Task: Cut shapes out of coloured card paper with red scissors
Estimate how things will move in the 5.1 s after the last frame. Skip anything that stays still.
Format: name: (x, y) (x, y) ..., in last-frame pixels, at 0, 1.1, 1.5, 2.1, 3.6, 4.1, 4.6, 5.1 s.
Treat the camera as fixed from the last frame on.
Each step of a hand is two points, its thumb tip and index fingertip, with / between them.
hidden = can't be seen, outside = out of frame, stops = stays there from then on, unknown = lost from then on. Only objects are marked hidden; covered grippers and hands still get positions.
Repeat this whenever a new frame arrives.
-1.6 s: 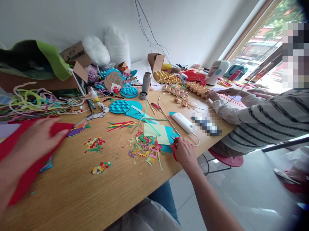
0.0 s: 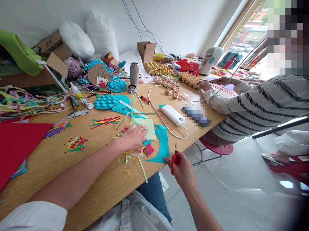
red-handled scissors: (174, 160) (217, 132) (168, 157) (190, 144) (97, 133) (101, 125) (135, 142) (125, 145)
teal card piece with curved edge: (162, 144) (184, 127) (146, 138) (87, 156) (100, 141) (92, 132) (78, 127) (84, 129)
thin teal card offcut: hidden hidden (148, 139) (151, 158) (144, 155) stops
left hand: (144, 140)/(148, 132) (148, 135)/(149, 129) (139, 121)/(146, 129) (80, 147)/(86, 148) (82, 151)/(81, 151) (64, 147)/(83, 142) (76, 134)/(81, 132) (83, 136)/(87, 137)
right hand: (166, 157)/(175, 162) (195, 127)/(203, 128) (153, 150)/(157, 154) (173, 140)/(172, 144) (77, 145)/(94, 139) (76, 132)/(93, 130) (120, 145)/(132, 152) (108, 150)/(124, 155)

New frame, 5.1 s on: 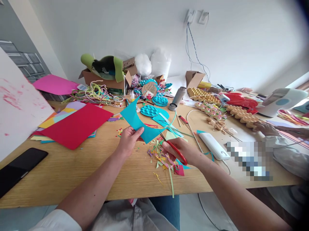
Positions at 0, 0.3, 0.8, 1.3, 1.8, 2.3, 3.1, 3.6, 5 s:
red-handled scissors: (173, 148) (174, 147) (176, 148) (177, 150) (169, 137) (155, 118) (147, 125) stops
teal card piece with curved edge: (138, 124) (139, 125) (141, 127) (144, 129) (143, 130) (129, 117) (127, 112) (128, 113) (132, 115)
left hand: (147, 128)/(145, 130) (148, 129)/(146, 132) (150, 131)/(148, 132) (152, 134)/(150, 137) (148, 131)/(147, 132) (136, 119)/(135, 120) (138, 109)/(136, 110) (138, 108)/(136, 109) (141, 112)/(139, 110)
right hand: (160, 146)/(167, 156) (161, 144)/(168, 157) (161, 144)/(171, 157) (164, 148)/(176, 160) (155, 137)/(159, 140) (143, 120)/(146, 122) (142, 118)/(140, 129) (141, 122)/(142, 133) (142, 121)/(143, 132)

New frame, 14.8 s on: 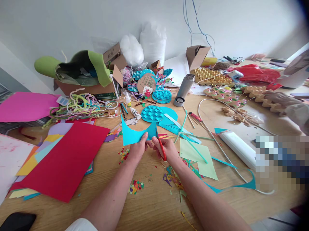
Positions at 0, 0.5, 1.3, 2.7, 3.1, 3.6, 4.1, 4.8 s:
right hand: (150, 139)/(155, 150) (153, 136)/(155, 150) (151, 139)/(157, 151) (152, 138)/(156, 150) (153, 136)/(156, 150) stops

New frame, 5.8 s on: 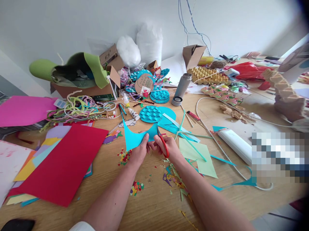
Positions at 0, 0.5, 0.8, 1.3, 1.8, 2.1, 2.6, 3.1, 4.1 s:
red-handled scissors: (162, 141) (162, 140) (163, 141) (161, 145) (171, 136) (170, 136) (156, 147) (157, 146) (161, 143)
teal card piece with curved edge: (139, 138) (138, 138) (136, 138) (129, 139) (140, 139) (138, 139) (130, 137) (133, 139) (140, 141)
left hand: (149, 134)/(151, 140) (150, 135)/(151, 141) (149, 134)/(150, 146) (141, 130)/(144, 142) (153, 137)/(154, 150) (151, 136)/(151, 151) (142, 131)/(145, 144) unknown
right hand: (152, 137)/(155, 149) (151, 138)/(155, 149) (155, 135)/(155, 148) (149, 141)/(154, 153) (160, 133)/(161, 135) (160, 131)/(159, 138) (146, 146)/(154, 156) (147, 145)/(152, 154) (151, 138)/(156, 152)

